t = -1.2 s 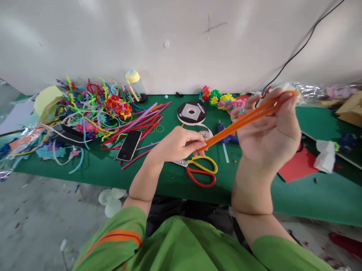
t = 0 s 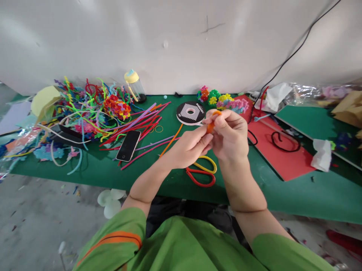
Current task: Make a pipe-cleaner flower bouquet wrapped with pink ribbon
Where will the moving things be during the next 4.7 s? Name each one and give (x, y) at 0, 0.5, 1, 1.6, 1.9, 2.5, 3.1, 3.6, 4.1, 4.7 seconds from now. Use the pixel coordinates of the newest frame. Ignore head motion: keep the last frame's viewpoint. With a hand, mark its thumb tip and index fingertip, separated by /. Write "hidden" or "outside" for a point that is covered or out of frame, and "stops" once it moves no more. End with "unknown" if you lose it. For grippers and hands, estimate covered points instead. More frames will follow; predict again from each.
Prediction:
folded orange pipe cleaner: (211, 127) (209, 125) (210, 128) (199, 119) (189, 113) (176, 126) (165, 119) (168, 115) (175, 122) (180, 124)
scissors with red and yellow handles: (197, 169) (197, 169) (197, 169) (197, 169) (197, 169) (197, 161) (203, 152) (209, 146) (203, 149) (203, 149)
left hand: (215, 134)/(211, 144) (212, 131)/(209, 144) (214, 133)/(204, 150) (204, 123)/(203, 134) (193, 116)/(195, 120) (182, 118)/(183, 107) (168, 115)/(171, 105) (169, 117)/(172, 113) (178, 122)/(179, 118) (182, 125)/(185, 121)
right hand: (217, 114)/(214, 122) (215, 116)/(213, 113) (217, 119)/(216, 117) (212, 119)/(210, 109) (193, 161)/(195, 155) (195, 162)/(199, 160) (203, 160)/(206, 162) (203, 159)/(205, 155) (216, 163)/(193, 161) (216, 158)/(192, 160)

